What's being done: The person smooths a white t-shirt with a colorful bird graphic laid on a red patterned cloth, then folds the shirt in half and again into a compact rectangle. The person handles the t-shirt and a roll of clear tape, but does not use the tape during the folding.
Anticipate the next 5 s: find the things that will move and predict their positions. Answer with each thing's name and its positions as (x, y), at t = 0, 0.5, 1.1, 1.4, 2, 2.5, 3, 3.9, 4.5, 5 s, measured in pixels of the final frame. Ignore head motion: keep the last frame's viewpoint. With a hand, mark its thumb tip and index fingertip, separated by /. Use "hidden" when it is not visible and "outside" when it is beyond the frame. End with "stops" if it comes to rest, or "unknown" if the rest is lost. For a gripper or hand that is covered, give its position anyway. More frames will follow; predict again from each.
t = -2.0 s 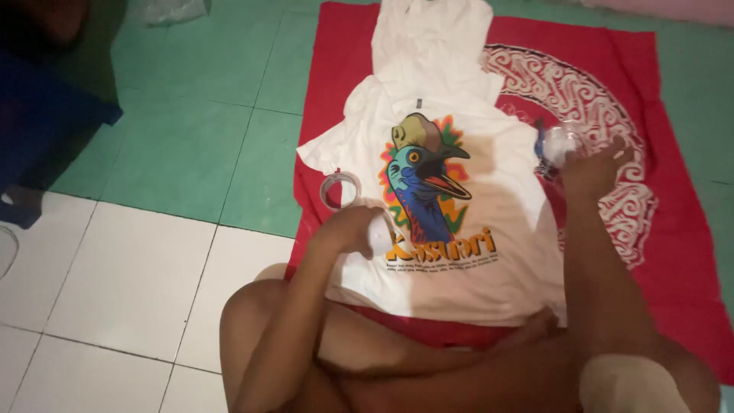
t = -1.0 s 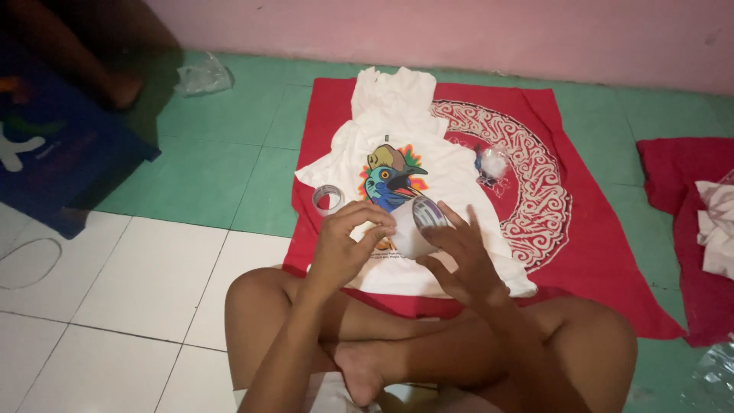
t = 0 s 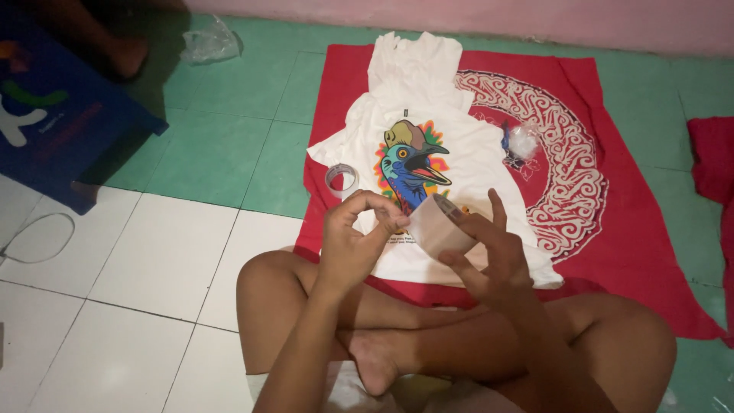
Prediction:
wide roll of clear tape: (439, 227) (450, 220) (450, 229) (452, 224) (450, 236) (450, 232) (443, 235) (414, 242) (416, 244) (422, 234)
strip of clear tape: hidden (405, 215) (388, 209) (387, 212) (371, 207) (376, 202) (377, 206) (373, 221) (395, 238) (394, 231)
left hand: (413, 218)/(400, 216) (392, 208)/(381, 208) (355, 185)/(348, 190) (349, 186)/(341, 193) (322, 177)/(322, 186) (356, 195)/(325, 175) (369, 195)/(332, 174) (365, 210)/(342, 181) (401, 245)/(406, 235) (391, 229)/(389, 233)
right hand: (434, 255)/(453, 228) (426, 245)/(446, 200) (429, 260)/(426, 223) (434, 252)/(439, 199) (439, 261)/(430, 222) (442, 254)/(432, 220) (428, 248)/(421, 218) (408, 256)/(399, 235) (415, 254)/(398, 234) (407, 240)/(406, 206)

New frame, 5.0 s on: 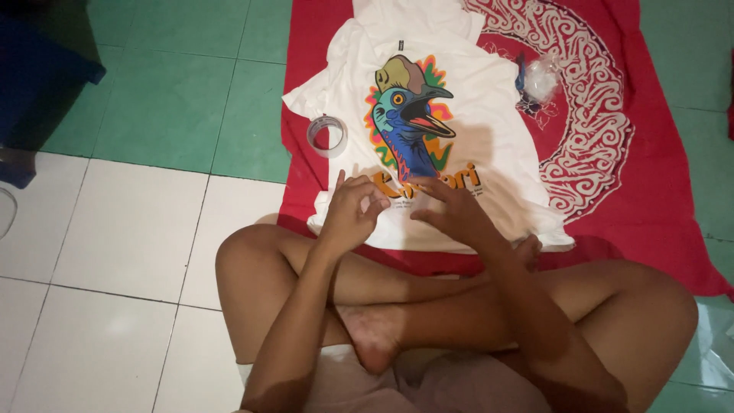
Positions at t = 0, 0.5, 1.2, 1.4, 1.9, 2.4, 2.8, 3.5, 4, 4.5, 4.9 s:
wide roll of clear tape: (427, 209) (432, 215) (446, 190) (448, 194) (459, 199) stops
strip of clear tape: (392, 203) (381, 200) (367, 194) (369, 217) (389, 234) (414, 200) (422, 184) (430, 141) (386, 131) (369, 120) (361, 126)
small blue thread snips: (521, 77) (521, 77) (521, 77) (521, 77) (521, 77) (521, 77) (521, 77) (521, 77) (521, 77) (536, 73) (585, 76)
crumpled wad of clear plastic: (540, 80) (540, 80) (540, 80) (540, 80) (540, 80) (540, 80) (540, 80) (540, 80) (540, 80) (558, 68) (573, 84)
left hand: (389, 201)/(387, 205) (370, 199)/(360, 196) (368, 187)/(353, 189) (355, 194)/(347, 194) (387, 210)/(390, 215) (393, 210)/(404, 204) (409, 205)/(402, 161) (411, 195)/(424, 162) (385, 167)/(391, 130) (372, 146)/(369, 113) (362, 155)/(360, 113)
right hand: (408, 215)/(406, 174) (418, 231)/(415, 190) (436, 199)/(434, 164) (448, 210)/(436, 168) (405, 207)/(399, 201) (434, 203)/(429, 185) (447, 184)/(448, 166) (440, 136)/(430, 106) (538, 76)/(541, 78) (544, 81)/(543, 80) (599, 86)/(631, 56)

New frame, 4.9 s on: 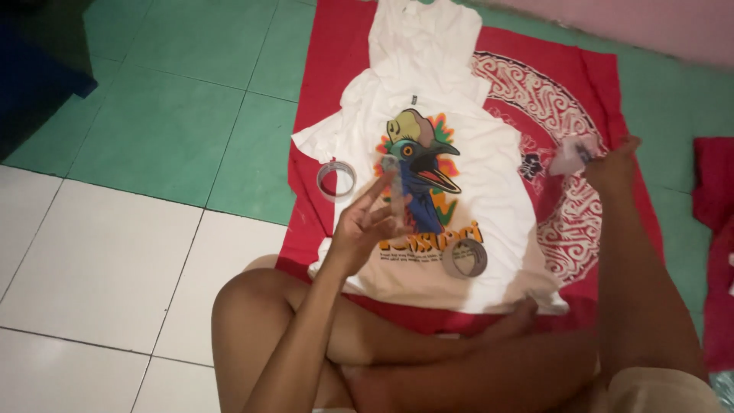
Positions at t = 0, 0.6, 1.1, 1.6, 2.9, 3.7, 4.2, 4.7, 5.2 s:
strip of clear tape: (393, 189) (397, 213) (402, 225) (380, 208) (390, 229) (410, 227) (421, 222) (429, 225) (409, 214)
small blue thread snips: (585, 155) (614, 231) (530, 279) (447, 327) (463, 263) (454, 268) (453, 276) (465, 276) (578, 238)
crumpled wad of clear plastic: (570, 157) (630, 226) (642, 241) stops
left hand: (395, 221)/(390, 174) (394, 245)/(387, 189) (397, 249)/(385, 193) (372, 235)/(357, 177) (405, 254)/(364, 178) (425, 279)/(391, 188) (435, 293)/(418, 204) (436, 299)/(424, 211) (411, 261)/(383, 187)
right hand: (592, 161)/(621, 141) (625, 232)/(642, 204) (458, 242)/(454, 253) (431, 309)/(453, 295) (411, 263)/(448, 278) (439, 272)/(429, 262) (437, 280)/(426, 274) (452, 279)/(438, 270) (576, 245)/(577, 237)

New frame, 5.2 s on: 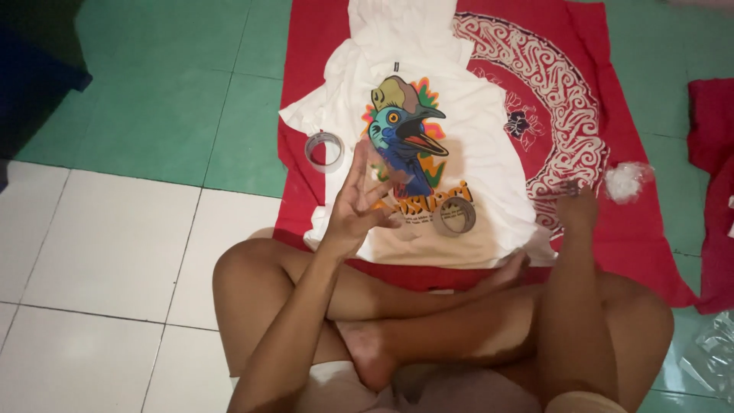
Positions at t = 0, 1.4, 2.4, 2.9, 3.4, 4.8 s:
strip of clear tape: (388, 166) (454, 113) (382, 131) (382, 134) (382, 134) (391, 146)
small blue thread snips: (571, 190) (561, 207) stops
left hand: (393, 211)/(361, 142) (347, 108)/(353, 84) (380, 147)/(361, 97) (380, 146)/(378, 114) (381, 150)/(380, 117) (380, 159)/(381, 119)
right hand: (571, 198)/(572, 192) (460, 108)/(463, 99) (386, 133)/(389, 128) (384, 140)/(387, 126) (379, 145)/(387, 122) (406, 141)/(405, 148)

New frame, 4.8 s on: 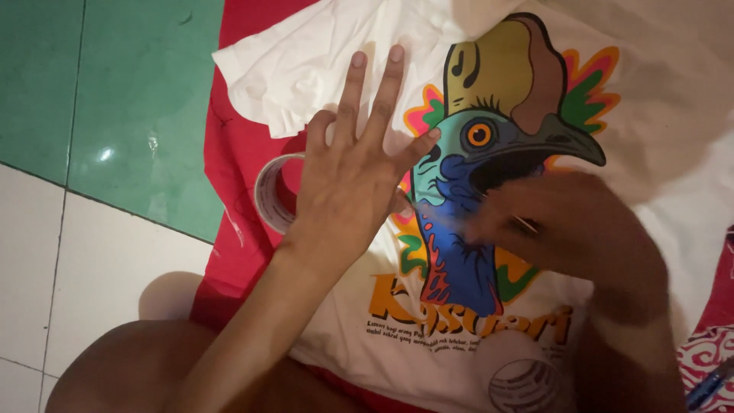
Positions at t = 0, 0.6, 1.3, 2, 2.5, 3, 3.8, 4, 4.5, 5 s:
strip of clear tape: (442, 218) (441, 156) (437, 162) (449, 176) (483, 213) (428, 189) (419, 192) (426, 183) (463, 206) (434, 178)
left hand: (413, 208)/(444, 128) (408, 205)/(438, 129) (404, 180)/(438, 128) (405, 205)/(437, 130) (391, 201)/(436, 129) (388, 192)/(446, 119) (383, 163)/(437, 131) (397, 206)/(443, 126) (392, 199)/(437, 130) (425, 234)/(454, 129)
right hand: (480, 224)/(472, 237) (438, 168)/(455, 137) (441, 186)/(444, 127) (454, 170)/(459, 165) (501, 210)/(541, 156) (429, 187)/(439, 136) (428, 204)/(449, 166) (438, 180)/(449, 152) (482, 194)/(500, 191) (444, 193)/(438, 142)

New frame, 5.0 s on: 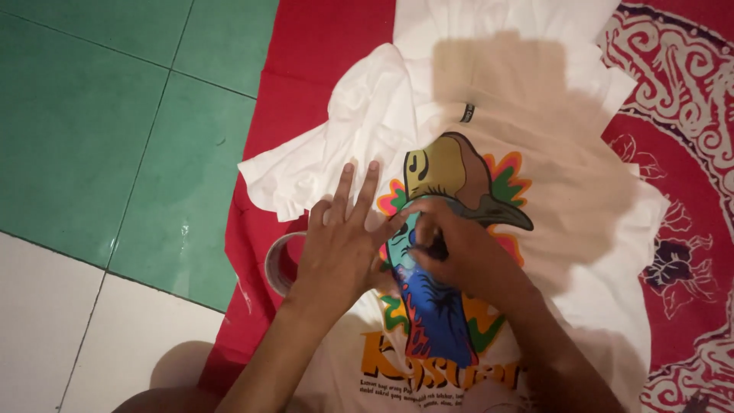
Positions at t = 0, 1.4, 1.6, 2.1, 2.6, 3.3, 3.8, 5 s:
strip of clear tape: (406, 243) (422, 255) (417, 243) (400, 242) (410, 241) (399, 246) (385, 229) (424, 231)
left hand: (405, 290)/(416, 206) (387, 288)/(409, 213) (385, 286)/(404, 205) (388, 275)/(402, 215) (383, 284)/(401, 210) (381, 261)/(383, 194) (378, 248)/(381, 195) (376, 262)/(395, 200)
right hand: (415, 255)/(406, 216) (440, 247)/(455, 205) (424, 241)/(431, 194) (398, 261)/(395, 208) (406, 252)/(401, 232) (405, 242)/(401, 183) (385, 252)/(388, 185) (442, 215)/(471, 153)

